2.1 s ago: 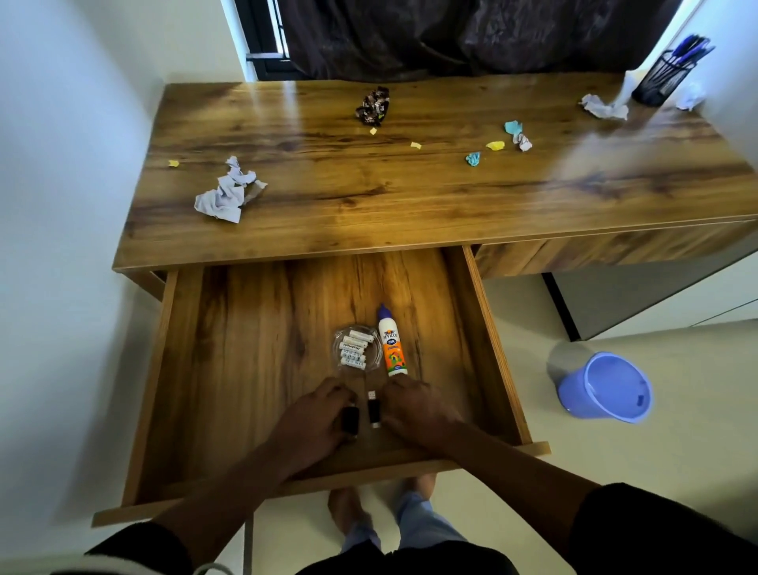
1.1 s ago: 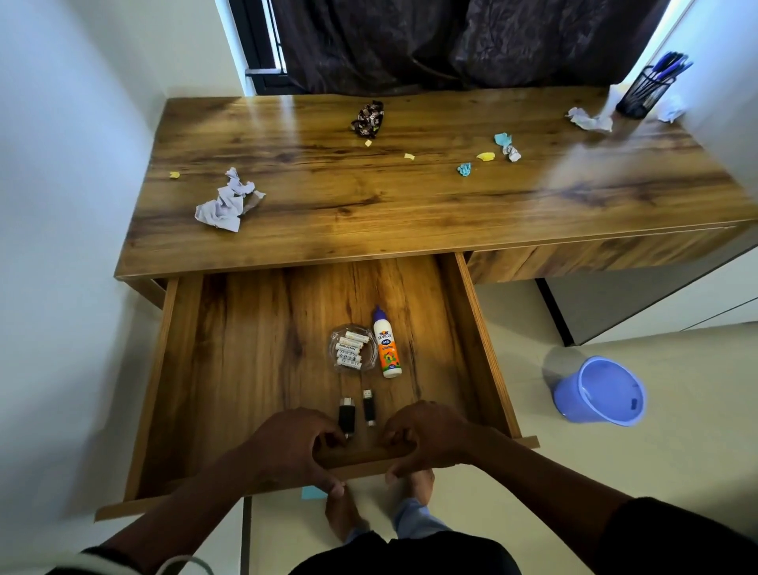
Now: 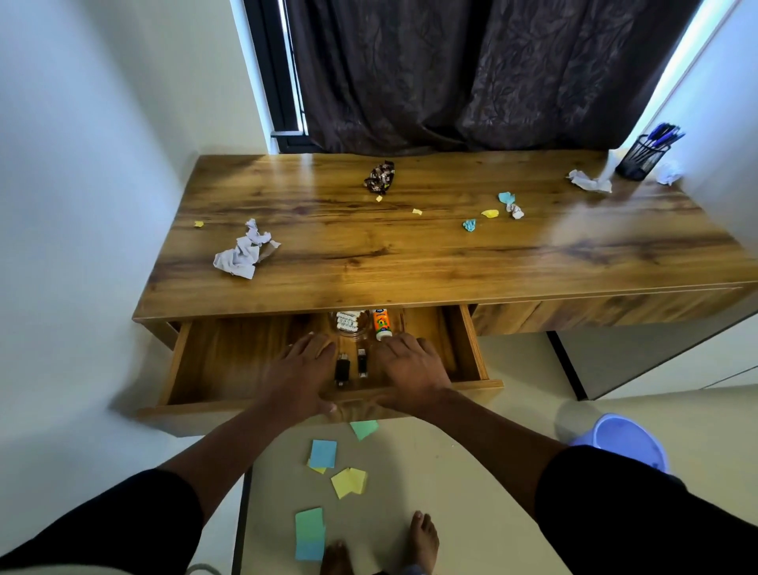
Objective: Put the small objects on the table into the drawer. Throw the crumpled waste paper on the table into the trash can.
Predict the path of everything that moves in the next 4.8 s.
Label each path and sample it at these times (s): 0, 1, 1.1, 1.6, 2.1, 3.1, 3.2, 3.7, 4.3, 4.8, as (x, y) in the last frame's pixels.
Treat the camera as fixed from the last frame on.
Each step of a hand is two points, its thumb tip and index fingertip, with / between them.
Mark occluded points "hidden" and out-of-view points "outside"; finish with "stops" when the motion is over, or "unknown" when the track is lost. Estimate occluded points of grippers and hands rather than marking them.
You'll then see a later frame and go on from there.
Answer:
wooden desk drawer: (323, 362) (329, 341) (328, 339) (327, 333) (333, 328) (361, 327) (361, 327) (361, 327) hidden hidden
small teal paper ball: (469, 224) (469, 224) (469, 224) (469, 224) (469, 224) (469, 224) (469, 224) (469, 224) (471, 215) (444, 218)
left hand: (339, 407)/(335, 341) (336, 358)/(321, 281) (336, 353)/(321, 282) (336, 326)/(321, 284) (336, 314)/(324, 288) (358, 314)/(328, 290) (363, 308)/(330, 293) (427, 253)/(412, 251) (437, 190)/(455, 208) (433, 198)/(455, 204)
right hand: (372, 400)/(375, 346) (371, 353)/(371, 288) (370, 348)/(369, 292) (366, 318)/(364, 287) (364, 305)/(368, 289) (388, 302)/(386, 290) (395, 303)/(389, 289) (453, 243)/(443, 233) (476, 213)/(465, 211) (492, 186)/(477, 182)

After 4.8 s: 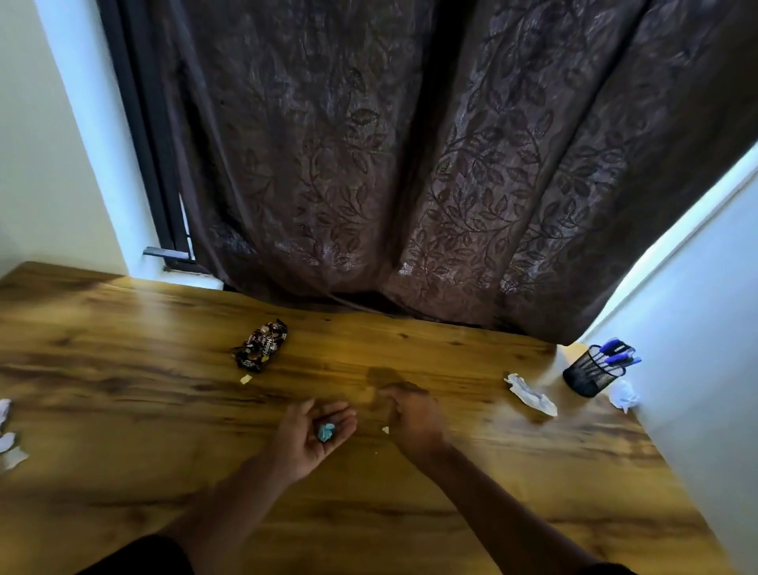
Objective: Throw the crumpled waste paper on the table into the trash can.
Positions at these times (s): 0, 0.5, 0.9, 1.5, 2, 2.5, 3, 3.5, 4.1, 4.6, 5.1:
small teal paper ball: (326, 432) (330, 439) (358, 439) (366, 430) (368, 422) (373, 417) (368, 418) (378, 424) (399, 432) (338, 459) (253, 460)
crumpled yellow paper: (385, 429) (388, 425) (352, 425) (360, 413) (361, 406) hidden hidden hidden hidden hidden hidden
crumpled light blue paper: (424, 404) (424, 404) (424, 404) (419, 404) (414, 400) (366, 402) (361, 403) (371, 408) (388, 416) (325, 446) (236, 450)
small crumpled white printed paper: (429, 435) (429, 435) (429, 435) (429, 435) (429, 435) (429, 435) (427, 427) (414, 406) (404, 405) (343, 433) (255, 433)
left hand: (314, 402)/(346, 415) (316, 400)/(344, 417) (345, 398)/(368, 412) (355, 395)/(379, 409) (356, 383)/(383, 401) (369, 383)/(387, 391) (358, 383)/(383, 396) (372, 388)/(394, 404) (397, 390)/(413, 406) (328, 413)/(350, 423) (247, 416)/(264, 421)
right hand: (394, 410)/(377, 394) (396, 429)/(379, 416) (368, 415)/(350, 400) (424, 395)/(419, 392) (421, 393)/(414, 395) (381, 388)/(367, 384) (419, 454)/(416, 409) (415, 413)/(404, 382) (417, 396)/(407, 381) (368, 400)/(356, 398) (295, 412)/(287, 402)

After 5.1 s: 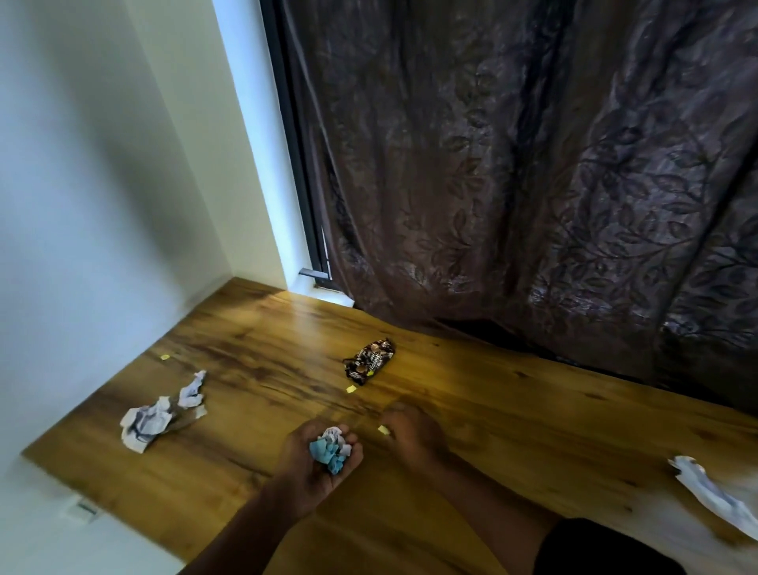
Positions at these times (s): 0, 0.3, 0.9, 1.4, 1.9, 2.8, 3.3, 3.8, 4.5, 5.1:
small teal paper ball: (335, 465) (328, 437) (332, 428) (297, 429) (305, 420) (305, 413) (299, 407) hidden hidden hidden
crumpled light blue paper: (321, 451) (315, 423) (321, 415) (286, 417) (293, 408) (293, 402) (286, 397) hidden hidden hidden
small crumpled white printed paper: (336, 440) (327, 412) (328, 402) (291, 403) (297, 396) (299, 388) (292, 382) hidden hidden hidden
tiny yellow paper scrap: (351, 389) (351, 389) (351, 389) (350, 391) (329, 399) (288, 416) (281, 409) hidden hidden hidden
dark snack wrapper: (370, 360) (370, 360) (370, 360) (370, 360) (370, 360) (369, 348) (333, 343) (249, 383) (165, 446) (114, 478)
left hand: (333, 422)/(349, 431) (327, 398)/(340, 405) (324, 389)/(345, 398) (296, 394)/(310, 399) (298, 385)/(319, 393) (297, 376)/(320, 385) (289, 373)/(310, 379) unknown
right hand: (386, 431)/(381, 419) (380, 416)/(383, 414) (357, 376)/(350, 363) (353, 384)/(352, 385) (300, 384)/(302, 382) (355, 379)/(346, 358) (332, 367)/(329, 353) (269, 416)/(251, 402) (209, 379)/(197, 366) (194, 402)/(191, 390)

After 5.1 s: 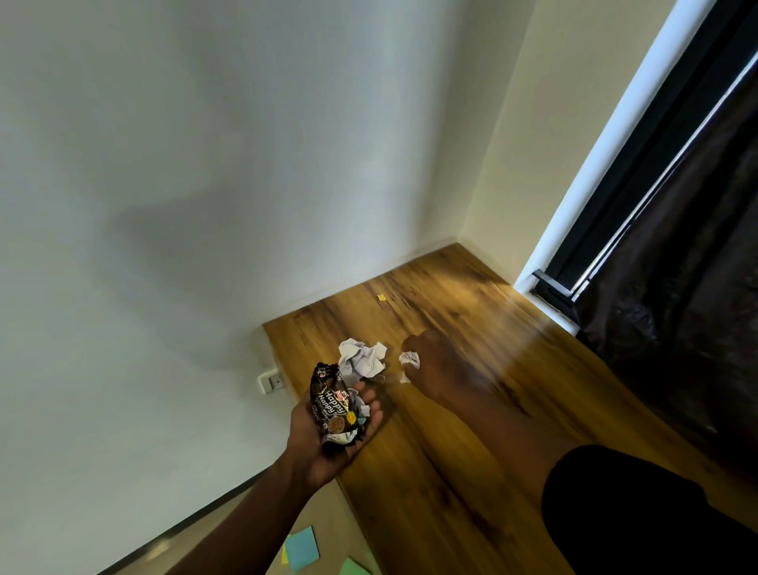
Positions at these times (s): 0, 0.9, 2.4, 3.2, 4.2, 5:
dark snack wrapper: (333, 405) (313, 388) (339, 354) (326, 353) (330, 353) hidden
narrow crumpled white paper: (410, 359) (326, 419) hidden hidden hidden hidden
large crumpled white paper: (361, 359) (361, 359) (343, 390) (343, 393) (344, 398) hidden
left hand: (327, 382)/(363, 388) (324, 376)/(350, 385) (338, 354)/(366, 369) (343, 357)/(364, 363) (331, 365)/(362, 363) unknown
right hand: (404, 365)/(403, 350) (337, 406)/(331, 388) (365, 386)/(351, 368) (382, 365)/(372, 345) (386, 324)/(383, 300) (482, 412)/(476, 403)

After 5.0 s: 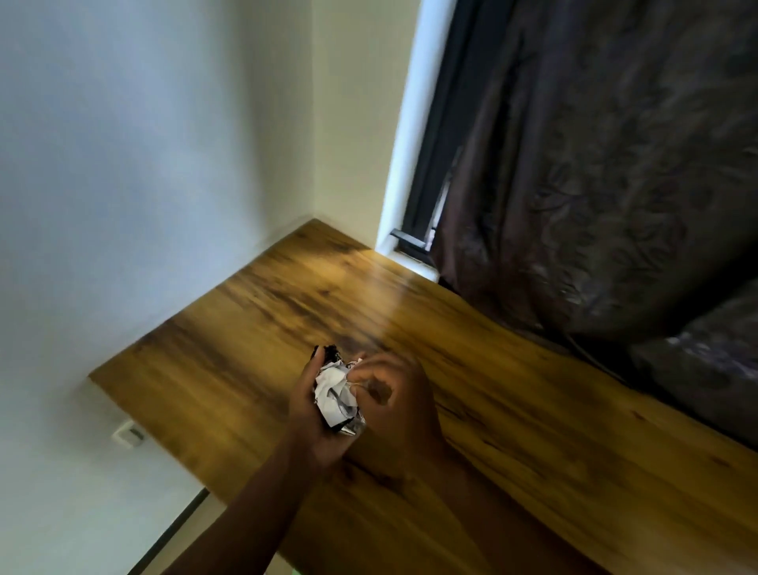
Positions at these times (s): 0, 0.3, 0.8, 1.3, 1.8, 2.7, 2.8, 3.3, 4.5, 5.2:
dark snack wrapper: hidden hidden (617, 474) (718, 517) outside outside outside outside outside outside
large crumpled white paper: hidden hidden (582, 509) (666, 549) (729, 574) outside outside outside outside outside
tiny yellow paper scrap: hidden hidden (647, 536) outside outside hidden hidden hidden hidden hidden
right hand: (358, 386)/(350, 380) (483, 411)/(471, 391) (681, 538)/(678, 509) outside outside outside outside outside outside outside

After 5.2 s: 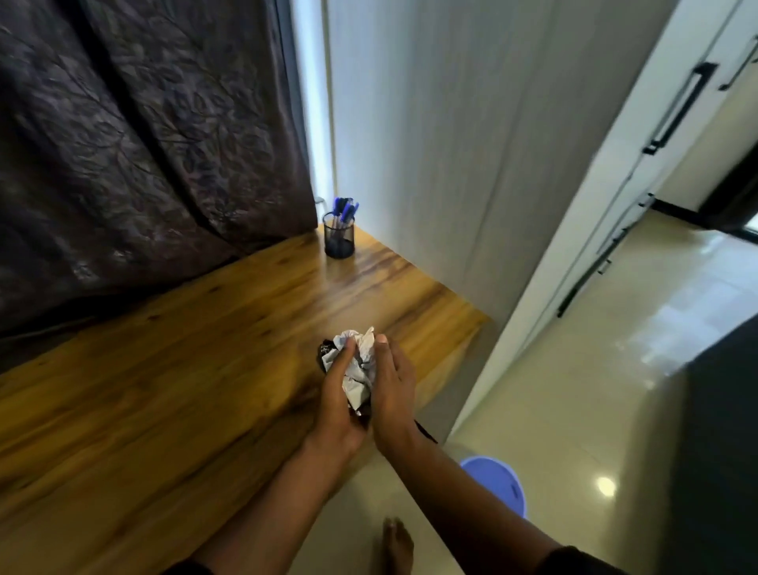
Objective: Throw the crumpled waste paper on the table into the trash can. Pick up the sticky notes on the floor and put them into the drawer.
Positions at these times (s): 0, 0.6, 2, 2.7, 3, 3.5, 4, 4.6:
dark snack wrapper: (326, 352) (462, 418) (487, 498) hidden hidden hidden hidden hidden
large crumpled white paper: (355, 389) (475, 461) (485, 505) (485, 493) (485, 493) hidden hidden hidden
long crumpled white paper: (345, 349) (488, 427) (509, 503) hidden hidden hidden hidden hidden
white paper ball: (366, 346) (483, 427) (507, 506) hidden hidden hidden hidden hidden
left hand: (357, 346)/(372, 341) (489, 409)/(509, 416) (484, 473)/(504, 486) (477, 473)/(480, 494) (473, 475)/(485, 490) (436, 537)/(440, 540) outside outside
right hand: (380, 338)/(359, 343) (507, 427)/(494, 419) (519, 501)/(506, 499) (522, 503)/(512, 502) (516, 496)/(509, 496) (449, 517)/(442, 519) outside outside

